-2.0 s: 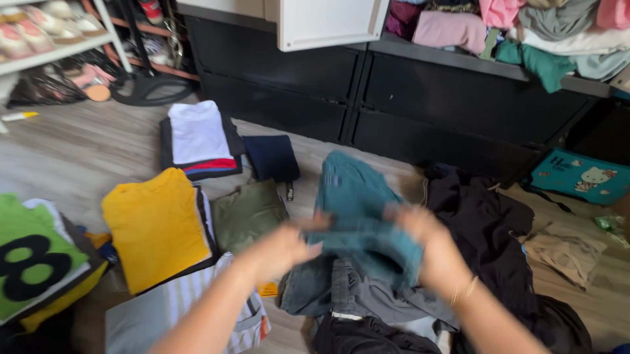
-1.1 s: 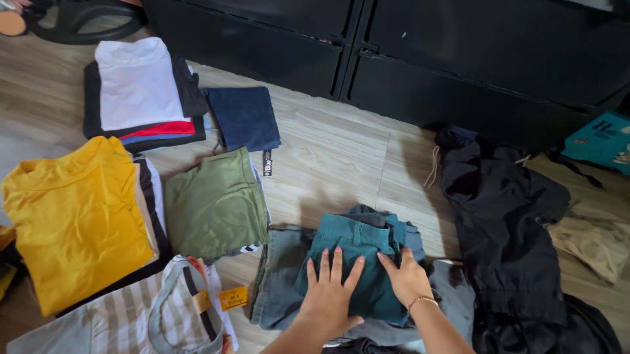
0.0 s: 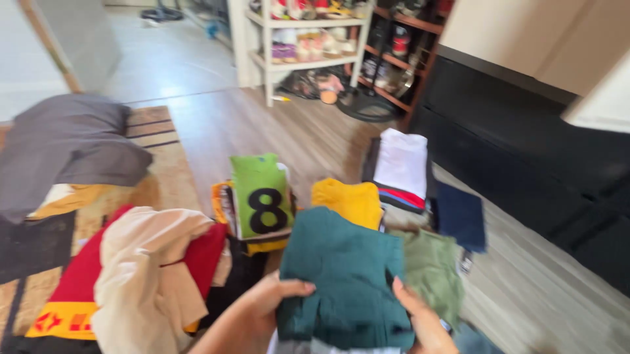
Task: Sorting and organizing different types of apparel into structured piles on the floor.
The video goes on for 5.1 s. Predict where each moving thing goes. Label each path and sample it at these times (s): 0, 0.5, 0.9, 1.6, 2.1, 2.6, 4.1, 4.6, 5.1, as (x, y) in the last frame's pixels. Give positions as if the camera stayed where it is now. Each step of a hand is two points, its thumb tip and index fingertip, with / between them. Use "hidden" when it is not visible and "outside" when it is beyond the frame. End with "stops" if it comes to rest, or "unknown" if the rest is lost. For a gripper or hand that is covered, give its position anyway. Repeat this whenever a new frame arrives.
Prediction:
teal shorts: (343, 280) (268, 189) (261, 199) (277, 197) stops
left hand: (314, 286)/(323, 271) (250, 196)/(220, 186) (287, 242)/(287, 207) outside outside outside/(629, 265) (573, 342)/(570, 351) (628, 345)/(595, 313) (483, 277)/(476, 268)
right hand: (402, 281)/(390, 281) (411, 314)/(402, 309) (440, 350)/(438, 341) outside outside outside outside outside outside

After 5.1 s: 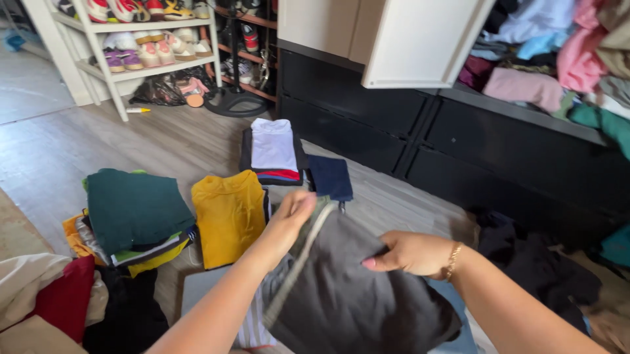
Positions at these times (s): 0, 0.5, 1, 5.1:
gray shorts with side stripe: (354, 290) (326, 187) (297, 214) (319, 226)
blue-gray cargo jeans: (455, 315) (455, 315) (455, 315) (322, 279)
left hand: (312, 205)/(313, 203) (280, 321)/(281, 276) (277, 319)/(277, 277) (207, 260)/(204, 252)
right hand: (362, 263)/(369, 262) (343, 174)/(346, 174) (318, 268)/(296, 245) (502, 348)/(487, 345)

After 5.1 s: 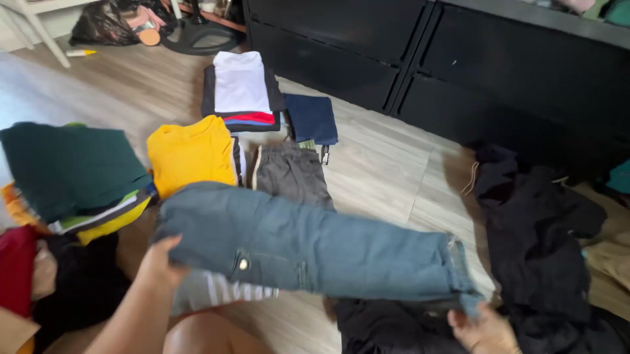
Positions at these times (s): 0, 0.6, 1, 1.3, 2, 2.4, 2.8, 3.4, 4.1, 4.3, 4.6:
blue-gray cargo jeans: (310, 246) (291, 264) (285, 265) (296, 271) (327, 283) (313, 272) (347, 276) (354, 286) (347, 229) (315, 194) (262, 74)
left hand: (179, 236)/(175, 227) (152, 230)/(175, 219) (144, 217)/(152, 210) (155, 229)/(164, 224) (202, 218)/(200, 215) (241, 229)/(231, 220) (332, 220)/(310, 200) (408, 342)/(407, 287) (227, 266)/(233, 234) (229, 242)/(225, 233) unknown
right hand: (500, 297)/(484, 294) (464, 302)/(480, 307) (494, 317)/(500, 320) (476, 327)/(480, 332) (536, 289)/(538, 273) (336, 304)/(344, 264) (366, 321)/(363, 301) (422, 279)/(418, 296) (321, 210)/(308, 196) (284, 156)/(268, 150) (243, 45)/(223, 21)

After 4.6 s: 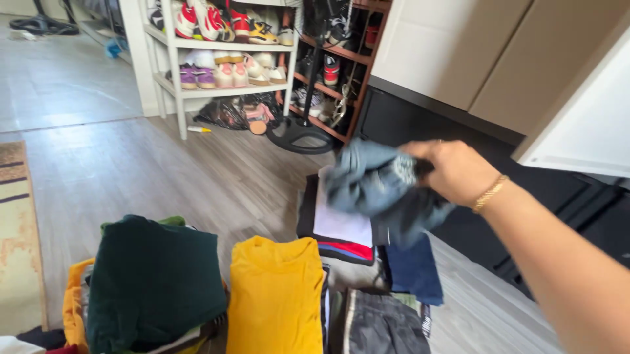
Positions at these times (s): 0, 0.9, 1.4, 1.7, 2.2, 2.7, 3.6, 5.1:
blue-gray cargo jeans: (384, 189) (349, 202) stops
right hand: (412, 192)/(394, 162) outside outside outside outside outside unknown

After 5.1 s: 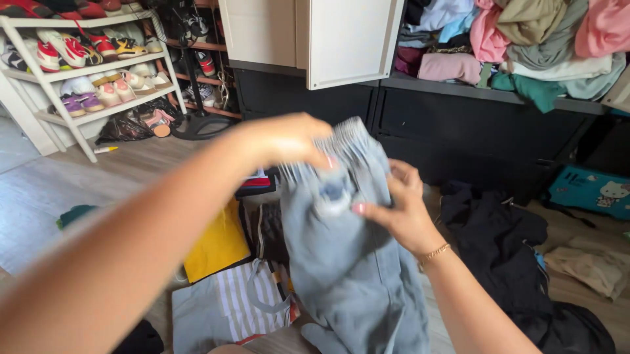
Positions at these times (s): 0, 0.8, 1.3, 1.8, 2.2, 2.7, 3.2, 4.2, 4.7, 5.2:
light blue jeans: (349, 246) (258, 189) (258, 295) (253, 300) (258, 301) (254, 298) (335, 277) (346, 300) (368, 314) (343, 281)
left hand: (331, 168)/(330, 158) (72, 72)/(83, 80) (148, 225)/(144, 241) (141, 244)/(132, 262) (130, 259)/(125, 273) (148, 245)/(141, 250) (162, 217)/(167, 227) (332, 238)/(317, 243) (344, 290)/(330, 290) (242, 338)/(218, 293)
right hand: (356, 212)/(374, 181) (451, 236)/(446, 237) (413, 239)/(414, 239) (401, 312)/(414, 303) (402, 281)/(411, 286) (386, 302)/(406, 303) (520, 262)/(522, 273) (371, 297)/(380, 287) (415, 293)/(414, 311) (346, 264)/(340, 255)

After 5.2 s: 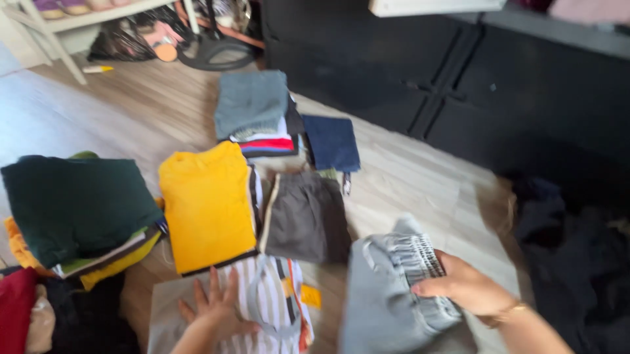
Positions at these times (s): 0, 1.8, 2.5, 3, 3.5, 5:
light blue jeans: (399, 295) (297, 202) stops
black track pants with thin stripe: (576, 275) (576, 275) (491, 269) (472, 277) (491, 268) (360, 155)
right hand: (414, 286)/(401, 261) outside (471, 343)/(473, 327) outside/(433, 340) (483, 343)/(479, 322) (495, 233)/(472, 237)

